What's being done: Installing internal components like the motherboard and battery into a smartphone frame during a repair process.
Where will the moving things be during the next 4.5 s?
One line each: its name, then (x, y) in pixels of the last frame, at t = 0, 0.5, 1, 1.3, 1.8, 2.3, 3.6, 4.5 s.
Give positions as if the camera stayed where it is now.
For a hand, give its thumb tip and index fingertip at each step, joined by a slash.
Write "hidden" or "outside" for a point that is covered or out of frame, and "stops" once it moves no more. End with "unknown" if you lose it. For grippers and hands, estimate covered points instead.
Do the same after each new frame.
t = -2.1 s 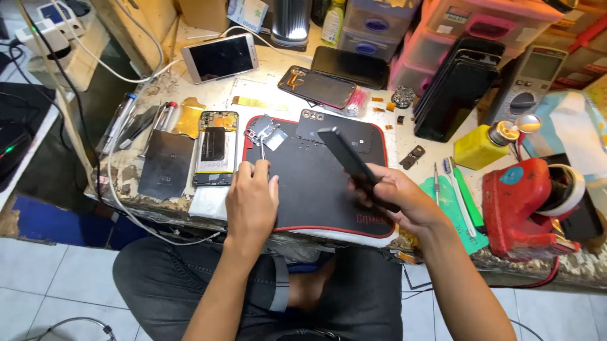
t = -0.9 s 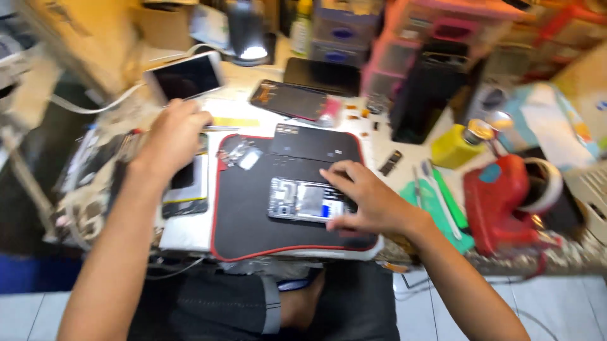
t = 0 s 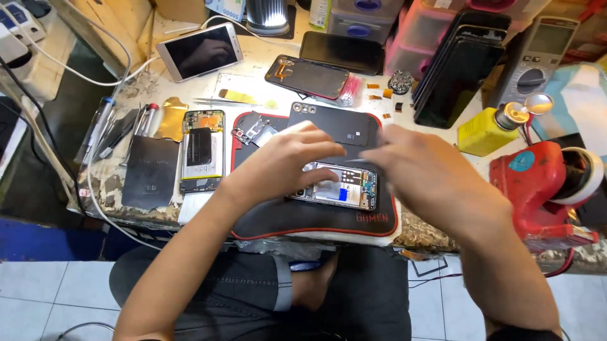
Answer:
slim precision screwdriver: (355, 159) hidden hidden hidden hidden hidden hidden (314, 133)
left hand: (335, 179)/(342, 153) (314, 158)/(311, 164) (311, 159)/(303, 165) (310, 159)/(303, 165) (304, 155)/(298, 168) (316, 154)/(313, 152) (323, 159)/(318, 151) (295, 141)/(296, 142)
right hand: (395, 182)/(368, 173) (310, 143)/(308, 136) (308, 144)/(307, 136) (308, 143)/(305, 134) (306, 143)/(306, 130) (308, 142)/(306, 133) (316, 144)/(317, 136) (319, 127)/(315, 117)

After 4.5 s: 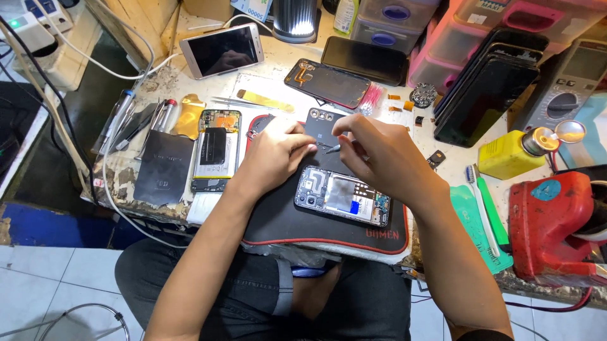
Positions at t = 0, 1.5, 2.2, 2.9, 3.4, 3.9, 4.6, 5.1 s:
left hand: (311, 148)/(312, 150) (328, 163)/(321, 165) (329, 169)/(325, 165) (320, 171)/(316, 167) (322, 168)/(310, 169) (317, 146)/(313, 142) (307, 168)/(309, 160) (305, 165)/(307, 159)
right hand: (338, 139)/(335, 128) (315, 148)/(315, 126) (324, 152)/(316, 132) (333, 144)/(320, 124) (354, 138)/(338, 116) (342, 144)/(330, 122) (307, 142)/(293, 123) (305, 141)/(293, 121)

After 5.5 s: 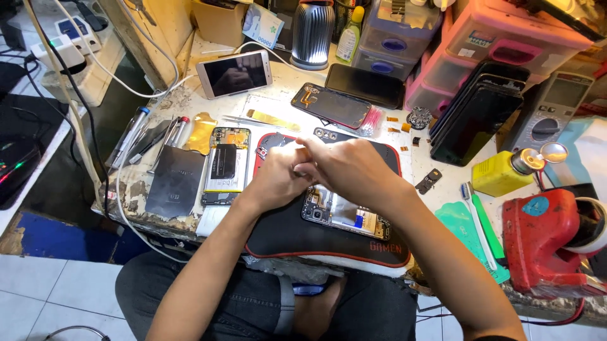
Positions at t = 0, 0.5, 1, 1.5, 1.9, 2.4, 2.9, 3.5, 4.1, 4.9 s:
left hand: (317, 180)/(310, 183) (314, 180)/(311, 176) (318, 175)/(320, 174) (320, 185)/(317, 170) (310, 178)/(314, 178) (315, 189)/(317, 186) (311, 190)/(316, 186) (306, 188)/(309, 195) (307, 215)/(319, 161) (317, 182)/(316, 180)
right hand: (305, 163)/(303, 139) (320, 161)/(309, 143) (318, 162)/(307, 144) (324, 161)/(312, 143) (329, 163)/(317, 146) (321, 175)/(305, 159) (319, 175)/(306, 160) (313, 171)/(302, 150) (320, 172)/(316, 160) (326, 164)/(320, 153)

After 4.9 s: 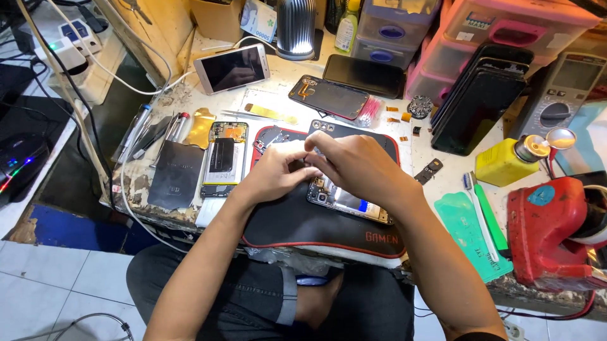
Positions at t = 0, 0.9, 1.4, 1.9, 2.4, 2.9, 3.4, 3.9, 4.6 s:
left hand: (313, 176)/(311, 174) (314, 183)/(308, 182) (319, 178)/(308, 178) (318, 179)/(306, 178) (316, 177)/(314, 179) (310, 187)/(311, 185) (316, 163)/(315, 161) (338, 183)/(333, 183) (333, 176)/(329, 181)
right hand: (317, 157)/(311, 146) (338, 164)/(336, 162) (339, 161)/(336, 162) (339, 162)/(338, 163) (337, 166)/(344, 163) (341, 167)/(341, 162) (341, 169)/(339, 164) (332, 167)/(329, 155) (338, 168)/(324, 147)

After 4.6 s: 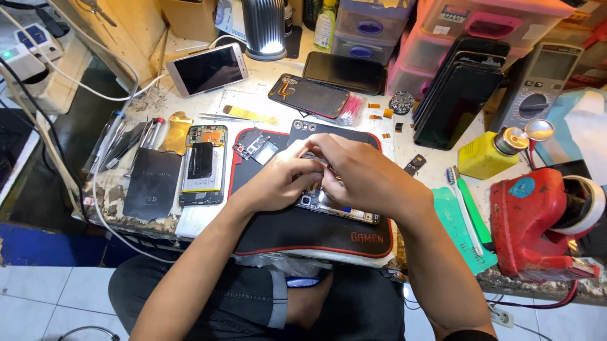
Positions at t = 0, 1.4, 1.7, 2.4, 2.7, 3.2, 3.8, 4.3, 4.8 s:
opened smartphone with exposed internals and blue sticker: (337, 202) (337, 202) (335, 201) (334, 199) (332, 199) (319, 198) (316, 198) (317, 204) (320, 200)
left hand: (320, 177)/(315, 182) (320, 185)/(323, 183) (319, 184)/(323, 182) (315, 177)/(314, 176) (296, 153)/(283, 153) (321, 206)/(302, 198) (324, 202)/(309, 205) (325, 206)/(315, 211) (323, 196)/(321, 205)
right hand: (323, 170)/(308, 149) (326, 170)/(309, 151) (326, 171)/(309, 148) (331, 160)/(308, 133) (324, 168)/(305, 152) (315, 187)/(309, 187) (313, 185)/(313, 189) (317, 192)/(310, 187) (318, 188)/(305, 152)

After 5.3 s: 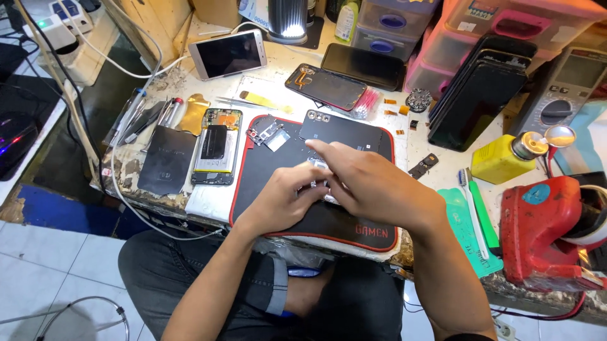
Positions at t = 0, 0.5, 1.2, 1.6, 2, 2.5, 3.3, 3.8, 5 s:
opened smartphone with exposed internals and blue sticker: (329, 188) (324, 186) (336, 192) (335, 192) (334, 192) (330, 192) (325, 191) (336, 190) (341, 191)
left hand: (328, 189)/(335, 183) (329, 191)/(322, 184) (316, 174)/(323, 166) (315, 175)/(319, 169) (314, 174)/(317, 171) (310, 170)/(312, 176) (315, 166)/(314, 175) (323, 175)/(321, 169) (308, 163)/(310, 156)
right hand: (332, 176)/(306, 135) (327, 176)/(304, 146) (317, 159)/(299, 131) (315, 158)/(297, 131) (314, 157)/(297, 131) (311, 159)/(301, 131) (318, 165)/(298, 144) (315, 158)/(303, 147) (320, 145)/(309, 127)

